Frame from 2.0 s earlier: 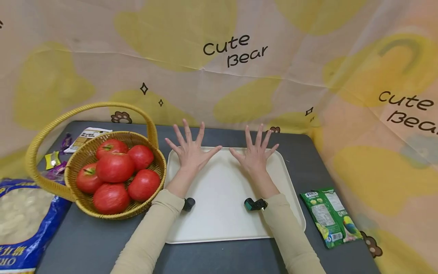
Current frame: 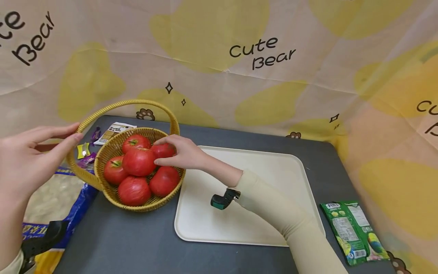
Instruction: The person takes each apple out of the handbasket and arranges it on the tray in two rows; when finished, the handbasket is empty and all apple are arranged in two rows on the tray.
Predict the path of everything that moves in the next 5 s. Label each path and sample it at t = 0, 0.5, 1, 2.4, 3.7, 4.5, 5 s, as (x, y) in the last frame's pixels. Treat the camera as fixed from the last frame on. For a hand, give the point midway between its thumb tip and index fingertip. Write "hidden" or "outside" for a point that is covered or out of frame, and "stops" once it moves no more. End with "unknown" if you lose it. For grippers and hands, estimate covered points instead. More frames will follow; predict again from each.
red apple: (139, 162) (137, 161) (138, 163) (202, 159) (208, 161) stops
right hand: (153, 155) (131, 160) (131, 164) (200, 156) (207, 157) (163, 167) (155, 181)

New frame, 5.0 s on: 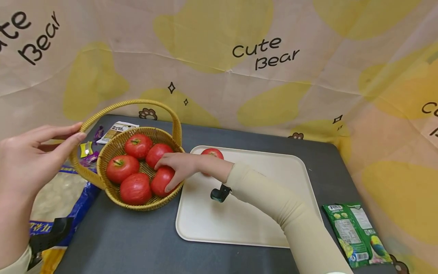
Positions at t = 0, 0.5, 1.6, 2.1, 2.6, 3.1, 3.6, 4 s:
red apple: (165, 181) (164, 181) (230, 154) (252, 160) (248, 163) stops
right hand: (157, 180) (157, 182) (227, 153) (248, 160) (244, 165) (242, 165) (241, 159) (220, 154)

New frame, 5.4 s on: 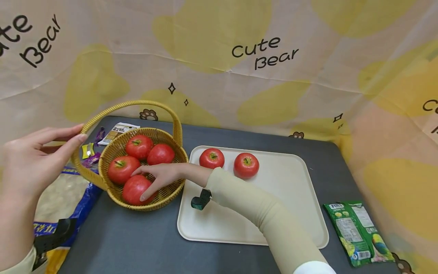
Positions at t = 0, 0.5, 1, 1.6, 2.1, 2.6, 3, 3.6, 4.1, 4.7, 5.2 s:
red apple: (138, 190) (144, 181) (188, 166) (257, 167) (290, 167) (284, 168) stops
right hand: (135, 188) (141, 180) (184, 166) (251, 166) (285, 167) (279, 167) (274, 168) (256, 155) (199, 151) (154, 154) (151, 154)

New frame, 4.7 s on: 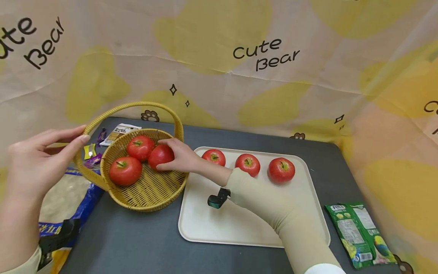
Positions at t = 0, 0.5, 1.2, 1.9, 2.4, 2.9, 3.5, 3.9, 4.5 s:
red apple: (161, 157) (159, 158) (163, 160) (196, 182) (205, 203) (211, 209) stops
right hand: (155, 154) (152, 155) (156, 159) (191, 181) (201, 202) (210, 211) (209, 210) (208, 201) (177, 176)

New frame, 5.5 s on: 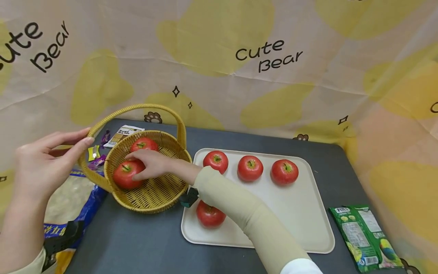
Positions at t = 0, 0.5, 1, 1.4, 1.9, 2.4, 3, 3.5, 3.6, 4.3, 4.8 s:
red apple: (129, 174) (134, 183) (138, 190) (138, 191) (161, 179) (217, 178) (258, 206) (259, 210) (260, 209) (253, 217) (253, 217)
right hand: (126, 170) (129, 175) (132, 185) (129, 192) (152, 180) (207, 177) (246, 204) (246, 209) (246, 209) (242, 205) (198, 176)

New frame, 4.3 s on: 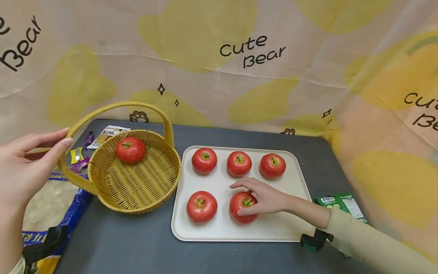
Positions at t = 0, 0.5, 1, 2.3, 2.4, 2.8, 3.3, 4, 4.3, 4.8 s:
red apple: (130, 150) (130, 150) (130, 150) (130, 187) (131, 193) (131, 193) (133, 192) (169, 171) (201, 175) hidden
right hand: (231, 201) (186, 174) (138, 153) (130, 174) (131, 177) (120, 190) (123, 195) (158, 172) (192, 173) unknown

